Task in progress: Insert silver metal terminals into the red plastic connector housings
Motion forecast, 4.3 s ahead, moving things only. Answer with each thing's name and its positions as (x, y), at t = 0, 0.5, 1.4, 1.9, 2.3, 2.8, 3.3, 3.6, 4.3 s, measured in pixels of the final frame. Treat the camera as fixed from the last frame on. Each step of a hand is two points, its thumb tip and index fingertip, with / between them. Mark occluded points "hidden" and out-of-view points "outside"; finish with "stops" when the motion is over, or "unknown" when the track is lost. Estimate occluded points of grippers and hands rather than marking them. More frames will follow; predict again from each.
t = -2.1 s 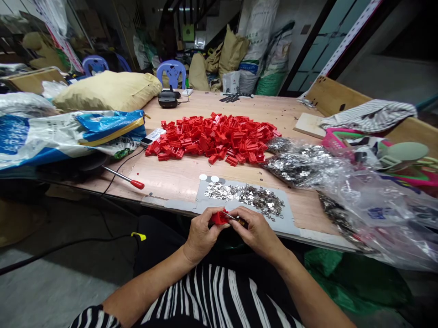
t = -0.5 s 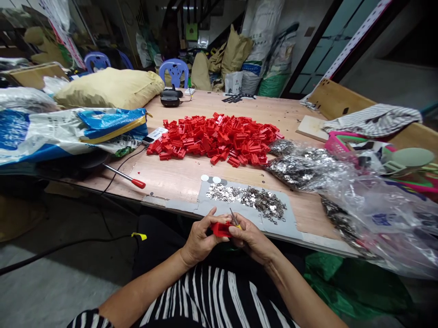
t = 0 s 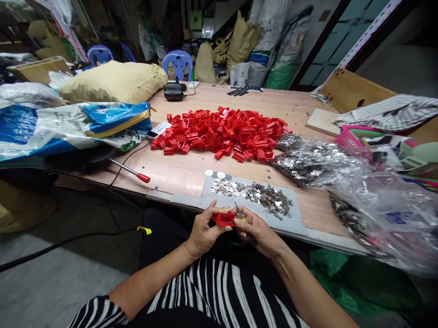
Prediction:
red plastic connector housing: (225, 220) (224, 219) (215, 208) (217, 204) stops
small yellow-handled metal tool: (240, 213) (240, 215) (240, 206) (240, 202) (237, 210) (235, 204) (232, 212) stops
left hand: (233, 228)/(228, 215) (232, 226)/(227, 214) (222, 211)/(217, 203) (220, 204)/(217, 191) (223, 204)/(221, 189) (226, 211)/(224, 195) (224, 210)/(229, 196) stops
right hand: (235, 218)/(234, 216) (236, 220)/(235, 217) (235, 190)/(235, 191) (232, 201)/(230, 202) (229, 211)/(229, 214) (239, 209)/(230, 205) (233, 211)/(228, 211) stops

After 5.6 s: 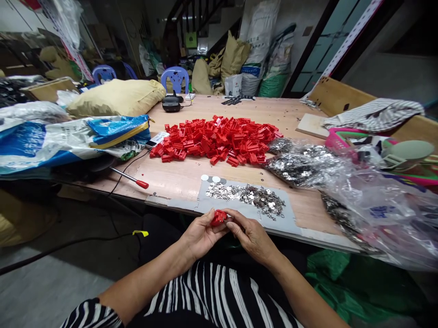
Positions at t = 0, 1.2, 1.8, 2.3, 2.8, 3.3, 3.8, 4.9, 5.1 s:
red plastic connector housing: (214, 160) (214, 160) (214, 160) (215, 159) (223, 195) (220, 205) (223, 209) (221, 213) (222, 213)
small yellow-handled metal tool: (231, 220) (252, 202) (250, 202) (254, 204) (249, 207) (249, 209) (239, 210) stops
left hand: (214, 208)/(220, 212) (219, 230)/(222, 230) (215, 166)/(215, 156) (217, 165)/(216, 165) (223, 196)/(217, 195) (221, 211)/(216, 196) (223, 215)/(225, 202) (221, 218)/(222, 206) (223, 219)/(222, 207)
right hand: (228, 223)/(220, 211) (250, 202)/(249, 200) (248, 202)/(248, 201) (253, 205)/(250, 205) (249, 208)/(246, 208) (249, 211)/(247, 212) (238, 210)/(234, 211) (232, 212)/(230, 214) (232, 212)/(231, 216)

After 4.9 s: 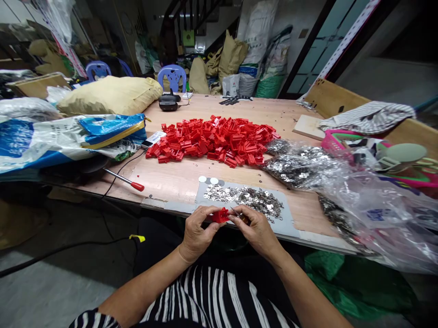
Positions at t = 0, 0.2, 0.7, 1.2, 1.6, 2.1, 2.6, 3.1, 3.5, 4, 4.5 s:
red plastic connector housing: (220, 216) (220, 216) (223, 220) (225, 220) (225, 226) (225, 231) (220, 223) (219, 220) (217, 218) (213, 214) (214, 213)
left hand: (219, 222)/(221, 210) (221, 223)/(221, 211) (223, 227)/(223, 216) (224, 226)/(226, 215) (229, 229)/(231, 220) (229, 237)/(229, 225) (223, 229)/(220, 217) (221, 225)/(220, 215) (220, 222)/(217, 211) (215, 217)/(209, 206) (216, 216)/(213, 205)
right hand: (230, 215)/(229, 217) (231, 216)/(230, 219) (231, 218)/(235, 218) (231, 219)/(238, 218) (229, 220)/(236, 221) (233, 228)/(231, 224) (229, 223)/(228, 218) (226, 221)/(224, 218) (230, 211)/(227, 209) (234, 199)/(233, 199) (235, 199)/(232, 199)

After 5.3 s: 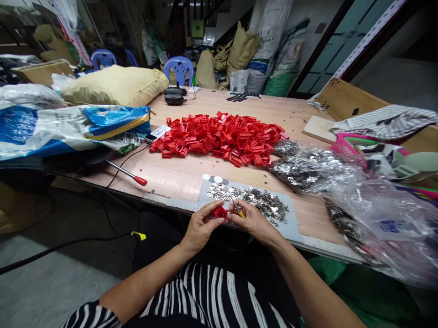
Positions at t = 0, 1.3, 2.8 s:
small yellow-handled metal tool: (239, 210) (229, 215) (232, 217)
left hand: (223, 218)/(223, 202) (220, 213)/(224, 198) (216, 206)/(220, 207)
right hand: (225, 214)/(231, 213) (229, 215)/(223, 212) (232, 221)/(225, 205)

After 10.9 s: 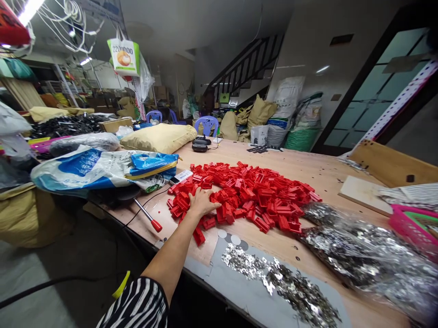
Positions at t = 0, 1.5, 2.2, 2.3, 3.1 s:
left hand: (221, 203)/(213, 193) (204, 238)/(192, 211) (203, 242)/(194, 214) stops

